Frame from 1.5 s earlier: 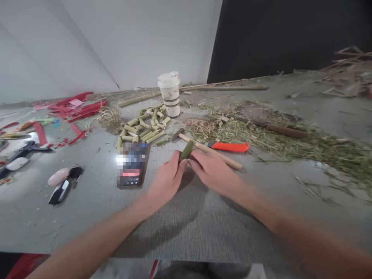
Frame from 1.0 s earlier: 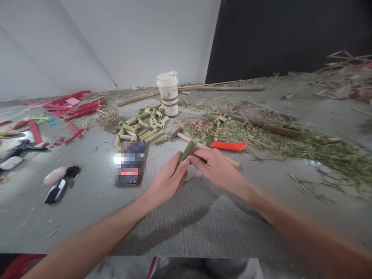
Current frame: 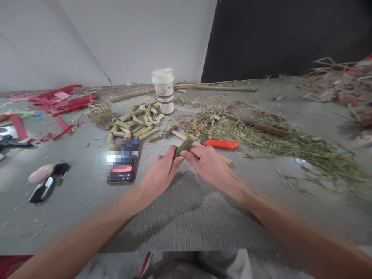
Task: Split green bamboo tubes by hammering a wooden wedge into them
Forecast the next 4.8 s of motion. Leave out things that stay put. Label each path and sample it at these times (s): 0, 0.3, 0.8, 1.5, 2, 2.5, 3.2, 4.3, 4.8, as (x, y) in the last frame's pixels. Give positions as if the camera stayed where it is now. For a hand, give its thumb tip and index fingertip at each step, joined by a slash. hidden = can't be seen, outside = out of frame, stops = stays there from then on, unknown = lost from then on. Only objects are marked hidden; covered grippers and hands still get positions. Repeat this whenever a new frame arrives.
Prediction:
green bamboo tube: (181, 149) (182, 148) (173, 166) (171, 173) (169, 169) (170, 170) (169, 168) (151, 132) (138, 158)
left hand: (182, 155)/(175, 161) (182, 154)/(176, 162) (183, 154)/(181, 170) (183, 153)/(181, 158) (178, 149)/(178, 159) (180, 148)/(177, 160) (178, 146)/(176, 156) (166, 121)/(165, 134) (134, 129)/(144, 145)
right hand: (181, 150)/(192, 165) (181, 149)/(191, 164) (184, 158)/(184, 165) (178, 161)/(180, 168) (175, 163)/(177, 169) (177, 161)/(181, 168) (176, 160)/(179, 167) (169, 145)/(163, 146) (191, 129)/(199, 136)

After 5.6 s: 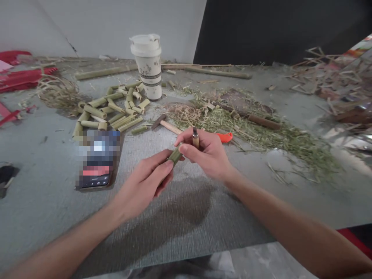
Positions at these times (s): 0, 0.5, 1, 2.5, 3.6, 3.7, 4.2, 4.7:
green bamboo tube: (171, 160) (170, 167) (167, 154) (166, 161) stops
small wooden-handled chisel: (196, 139) (197, 139) (201, 129) (184, 139) stops
left hand: (174, 159)/(174, 172) (168, 164)/(175, 176) (162, 158)/(164, 156) (168, 161)/(170, 163) stops
right hand: (177, 146)/(179, 150) (180, 147)/(178, 149) (186, 130)/(194, 126) (170, 151)/(174, 158) stops

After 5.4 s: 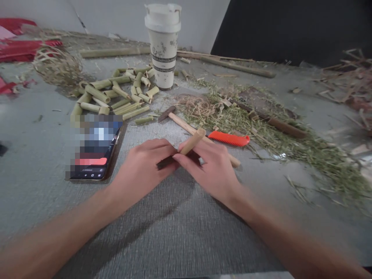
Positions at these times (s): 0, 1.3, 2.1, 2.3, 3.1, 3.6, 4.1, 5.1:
green bamboo tube: (166, 162) (168, 161) (172, 160) (172, 159) (177, 159) (173, 161) (170, 161) (173, 162)
small wooden-handled chisel: (191, 143) (193, 142) (198, 139) (204, 138) (199, 136) (198, 138) (196, 141) (176, 154)
left hand: (175, 158)/(176, 164) (177, 158)/(174, 163) (173, 160)/(174, 159) (173, 161)/(175, 151) (172, 160)/(186, 140) (178, 162)/(181, 149) (177, 155)/(178, 162) (180, 162)/(179, 167)
right hand: (175, 154)/(179, 160) (176, 153)/(181, 160) (181, 150)/(183, 158) (184, 148)/(186, 157) (183, 149)/(185, 157) (181, 150)/(181, 156) (178, 152)/(179, 158) (201, 137)/(199, 136)

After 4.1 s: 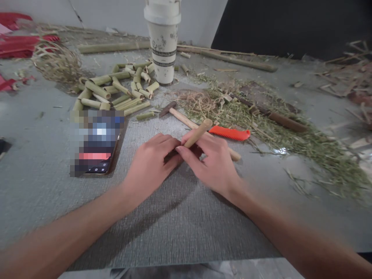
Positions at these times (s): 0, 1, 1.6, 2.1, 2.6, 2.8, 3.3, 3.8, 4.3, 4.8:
green bamboo tube: (171, 155) (175, 156) (177, 156) (176, 156) (179, 155) (179, 154) (174, 157) (170, 155) (174, 152) (175, 152)
small wooden-handled chisel: (197, 135) (178, 148) (173, 145) (173, 145) (155, 125) (151, 128) (139, 132) (161, 90) (174, 122) (174, 127)
left hand: (178, 149)/(179, 156) (181, 156)/(180, 161) (181, 156)/(182, 160) (181, 156)/(182, 158) (177, 145)/(178, 147) (178, 145)/(180, 147) (175, 136)/(191, 137) (183, 87)/(179, 111) (189, 127)/(181, 128) (189, 133)/(181, 135)
right hand: (179, 146)/(181, 152) (201, 132)/(200, 131) (205, 132)/(200, 131) (206, 133)/(200, 130) (176, 158)/(182, 143) (175, 161)/(182, 151) (182, 151)/(183, 160) (180, 157)/(183, 152) (180, 156)/(181, 151) (180, 154)/(180, 150)

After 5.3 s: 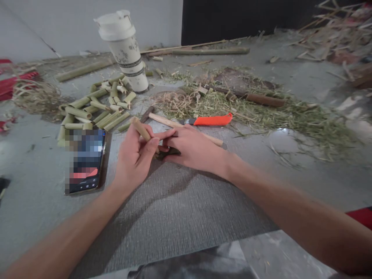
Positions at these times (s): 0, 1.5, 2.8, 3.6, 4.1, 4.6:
green bamboo tube: (161, 153) (159, 147) (159, 148) (156, 148) stops
left hand: (160, 137)/(153, 139) (157, 137)/(154, 138) (156, 135)/(153, 138) (150, 131)/(149, 131) (153, 132)/(151, 135) (155, 131)/(153, 134)
right hand: (165, 154)/(167, 154) (169, 146)/(166, 144) (168, 147)/(165, 144) (167, 147)/(163, 146) (167, 147)/(163, 145) (179, 127)/(178, 132)

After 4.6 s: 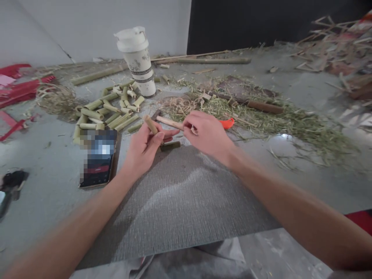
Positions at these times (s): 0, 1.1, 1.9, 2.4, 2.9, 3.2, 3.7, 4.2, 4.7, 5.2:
green bamboo tube: (162, 147) (152, 151) (146, 140) (142, 117) (141, 105) (155, 141) (161, 156) (160, 156) (164, 163) (161, 168)
small wooden-handled chisel: (153, 128) (160, 126) (168, 132) (153, 120) (154, 106) (137, 148) (155, 161) (151, 167) (154, 169) (142, 164)
hammer with wooden handle: (181, 126) (224, 104) (208, 111) (236, 91) (218, 86) (206, 96) (184, 119) (189, 117) (179, 135) (175, 139)
left hand: (164, 132)/(161, 135) (169, 132)/(170, 138) (173, 136)/(169, 144) (157, 124)/(155, 132) (155, 116)/(153, 109) (150, 153)/(152, 146) (147, 163)/(151, 161) (147, 166)/(151, 161) (152, 169)/(152, 166) (144, 163)/(150, 163)
right hand: (184, 129)/(183, 134) (245, 123)/(261, 136) (250, 126)/(260, 141) (244, 123)/(256, 139) (221, 113)/(231, 130) (193, 111)/(199, 121) (183, 138)/(184, 137) (187, 133)/(189, 135) (182, 152)/(188, 153) (181, 157)/(189, 157)

